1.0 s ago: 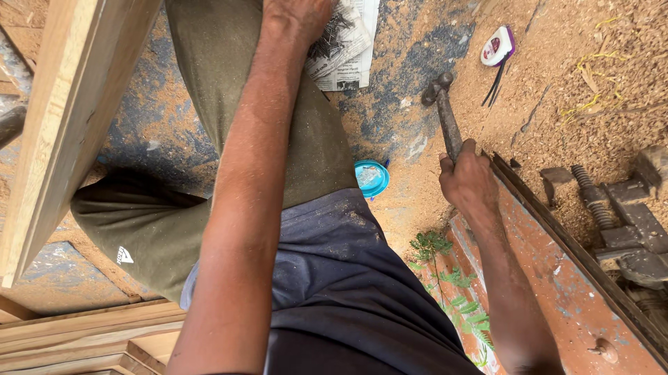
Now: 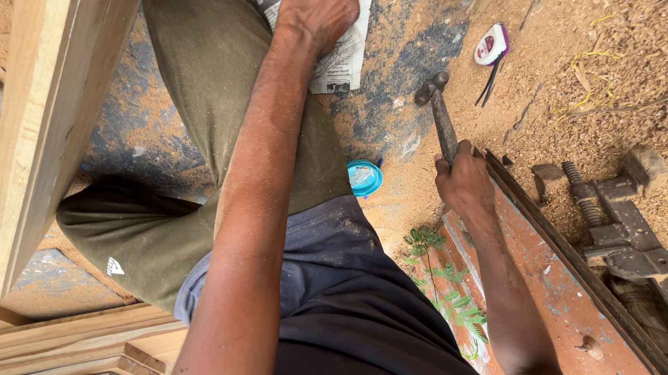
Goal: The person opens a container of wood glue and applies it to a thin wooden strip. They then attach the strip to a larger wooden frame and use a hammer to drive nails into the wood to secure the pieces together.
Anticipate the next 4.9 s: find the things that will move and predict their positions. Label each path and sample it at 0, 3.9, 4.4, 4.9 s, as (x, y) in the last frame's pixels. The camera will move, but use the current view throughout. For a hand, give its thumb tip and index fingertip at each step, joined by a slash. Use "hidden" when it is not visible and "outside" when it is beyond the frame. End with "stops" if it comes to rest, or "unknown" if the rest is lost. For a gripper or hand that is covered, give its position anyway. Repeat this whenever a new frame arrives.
metal hammer: (445, 127) (268, 129) (251, 140) (169, 156)
large wooden frame: (57, 94) hidden hidden (48, 187)
right hand: (438, 158)/(455, 158) (261, 167)/(290, 152) (244, 177)/(276, 154) (168, 197)/(198, 153)

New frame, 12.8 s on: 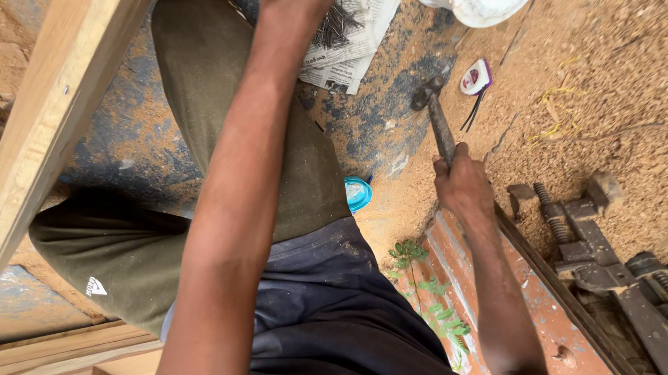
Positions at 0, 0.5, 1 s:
metal hammer: (441, 130) (450, 127) (455, 127)

